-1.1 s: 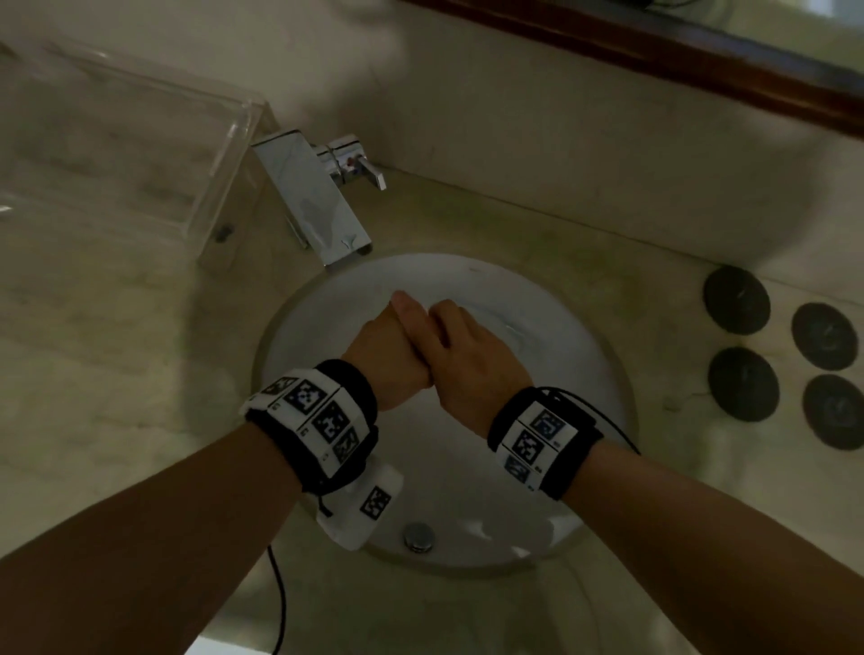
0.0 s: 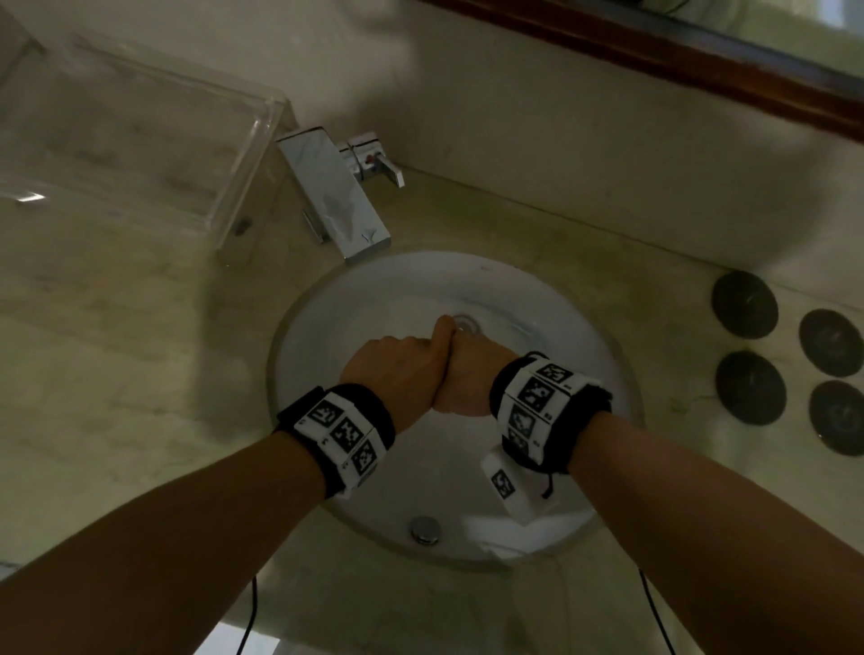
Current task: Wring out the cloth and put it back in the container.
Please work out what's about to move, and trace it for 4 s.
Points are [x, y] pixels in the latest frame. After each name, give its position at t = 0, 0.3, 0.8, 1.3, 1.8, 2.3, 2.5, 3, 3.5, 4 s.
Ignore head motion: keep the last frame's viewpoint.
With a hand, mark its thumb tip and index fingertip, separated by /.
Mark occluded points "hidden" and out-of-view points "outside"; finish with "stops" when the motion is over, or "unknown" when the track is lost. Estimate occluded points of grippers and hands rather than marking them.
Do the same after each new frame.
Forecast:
small pink-orange cloth: hidden [437, 349] [419, 266] [395, 249] [414, 275] [413, 254] [357, 246] [99, 189] [86, 90] [163, 150]
left hand: [438, 362]/[446, 310] [425, 360]/[441, 297] [446, 305]/[433, 247] [348, 226]/[377, 226] [366, 194]/[382, 269] [408, 258]/[387, 198] [313, 235]/[349, 188] [38, 110]/[74, 93] [26, 51]/[32, 48] [124, 185]/[145, 184]
right hand: [438, 388]/[445, 386] [429, 369]/[435, 363] [436, 281]/[442, 242] [417, 262]/[440, 210] [428, 256]/[433, 210] [406, 239]/[411, 265] [381, 220]/[364, 230] [86, 138]/[155, 160] [125, 72]/[128, 58] [192, 216]/[195, 215]

